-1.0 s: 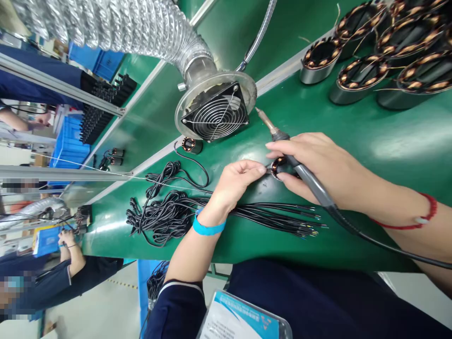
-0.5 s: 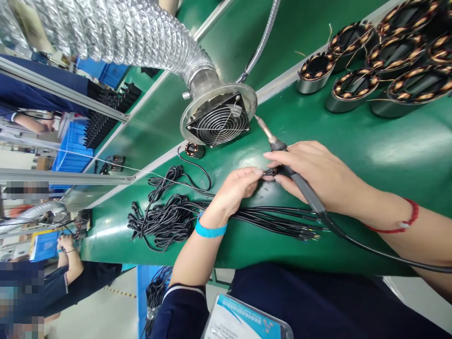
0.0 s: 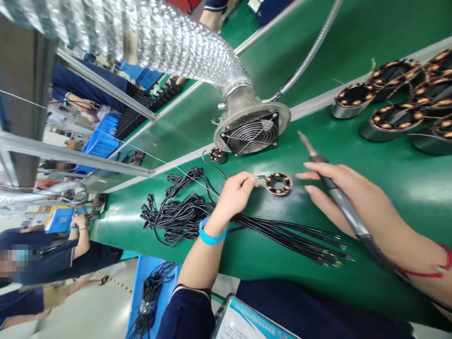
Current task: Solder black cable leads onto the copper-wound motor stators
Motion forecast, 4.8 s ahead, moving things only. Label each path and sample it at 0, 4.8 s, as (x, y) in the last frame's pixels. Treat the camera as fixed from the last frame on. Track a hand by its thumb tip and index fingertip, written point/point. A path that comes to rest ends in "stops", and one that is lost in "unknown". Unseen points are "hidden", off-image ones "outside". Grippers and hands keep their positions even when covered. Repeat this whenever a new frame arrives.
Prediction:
left hand: (252, 179)/(256, 185) (225, 212)/(222, 213)

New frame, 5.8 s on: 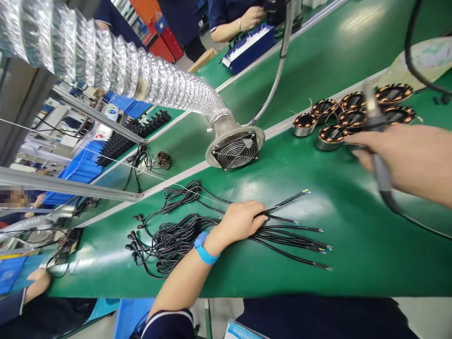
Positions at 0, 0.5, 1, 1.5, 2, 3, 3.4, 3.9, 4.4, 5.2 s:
soldering iron: (379, 151) (319, 181) (304, 195) (308, 195) (307, 194) (307, 194) (312, 194) (333, 199) (315, 201) (310, 197)
copper-wound stator: (332, 137) (295, 180) (291, 199) (291, 199) (292, 199) (291, 200) (295, 195) (293, 187) stops
thin solder wire: (184, 191) (184, 191) (189, 188) (198, 182) (198, 186) (189, 184) stops
left hand: (265, 218)/(263, 216) (269, 231)/(271, 229) (278, 201)/(272, 208) (279, 186)/(277, 191) (267, 196)/(266, 202) (277, 205)/(279, 212) (279, 205)/(284, 210) (276, 209)/(272, 212) (266, 195)/(271, 211) (291, 208)/(280, 213)
right hand: (353, 145)/(345, 143) (309, 176)/(293, 176) (286, 203)/(282, 185) (288, 207)/(284, 187) (290, 206)/(284, 186) (288, 208)/(282, 187) (294, 202)/(286, 182) (301, 204)/(298, 180) (281, 198)/(285, 177) (282, 202)/(282, 184)

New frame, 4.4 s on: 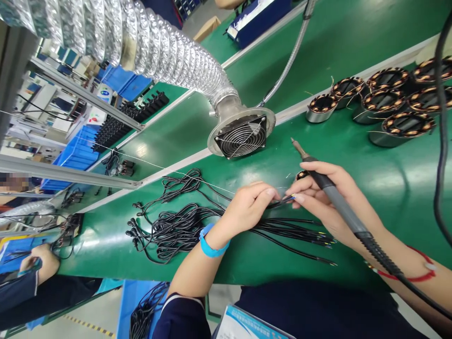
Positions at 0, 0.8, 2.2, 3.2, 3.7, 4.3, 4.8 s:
soldering iron: (333, 196) (329, 192) (350, 199) (324, 185) (325, 186) (321, 188) (313, 180)
left hand: (275, 188)/(278, 204) (305, 203)/(289, 207) (281, 181)/(278, 186) (279, 182)/(279, 185) (286, 181)/(279, 187) (285, 185)/(282, 189) (279, 184)/(279, 187)
right hand: (293, 191)/(299, 168) (293, 196)/(296, 176) (334, 196)/(326, 195) (298, 181)/(290, 159) (295, 182)/(287, 161) (298, 184)/(285, 167) (292, 179)/(281, 161)

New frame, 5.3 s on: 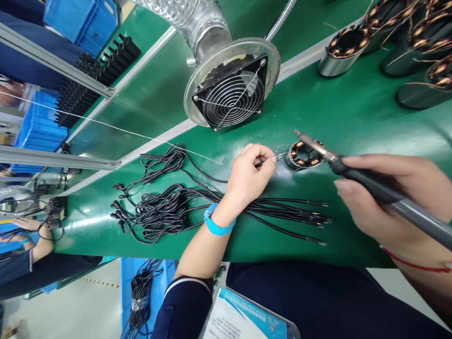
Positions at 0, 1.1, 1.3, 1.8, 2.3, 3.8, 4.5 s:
soldering iron: (371, 184) (358, 188) (350, 186) (355, 180) (360, 174) (322, 164) (375, 190)
right hand: (331, 178)/(334, 163) (322, 184)/(323, 178) (316, 177)/(309, 163) unknown

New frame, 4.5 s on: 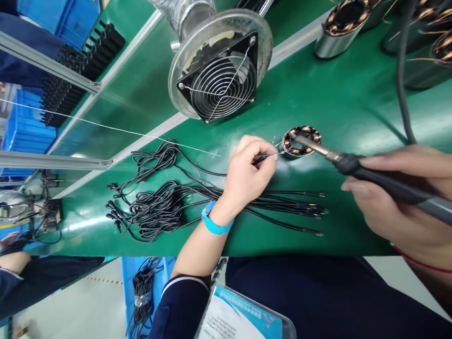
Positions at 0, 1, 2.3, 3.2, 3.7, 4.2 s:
soldering iron: (374, 177) (361, 164) (315, 148) (322, 150) (346, 134) (324, 157)
copper-wound stator: (301, 142) (301, 142) (298, 151) (299, 149) (235, 145) (183, 130)
thin solder wire: (155, 138) (155, 138) (155, 138) (155, 138) (155, 138) (98, 154)
left hand: (271, 155)/(275, 159) (271, 155)/(275, 156) (287, 150)/(266, 157) (296, 145)/(281, 160) (210, 137)/(211, 142) (222, 149)/(217, 141)
right hand: (337, 177)/(342, 169) (328, 167)/(326, 139) (291, 157)/(280, 131) (295, 146)/(285, 130) (311, 134)/(302, 109) (294, 155)/(280, 135)

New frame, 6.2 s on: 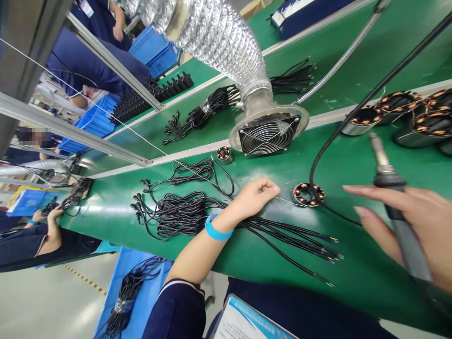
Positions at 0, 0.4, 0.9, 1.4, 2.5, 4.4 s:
soldering iron: (397, 207) (361, 202) (330, 197) (331, 195) (332, 195) (400, 196)
black power cable: hidden hidden hidden hidden (197, 200) (191, 207)
thin solder wire: (198, 174) (197, 174) (200, 168) (203, 165) (196, 172) (196, 172)
left hand: (281, 190)/(277, 195) (279, 176)/(269, 184) (291, 183)/(286, 188) (294, 181)/(288, 187) (307, 198)/(293, 206) (308, 208)/(304, 214)

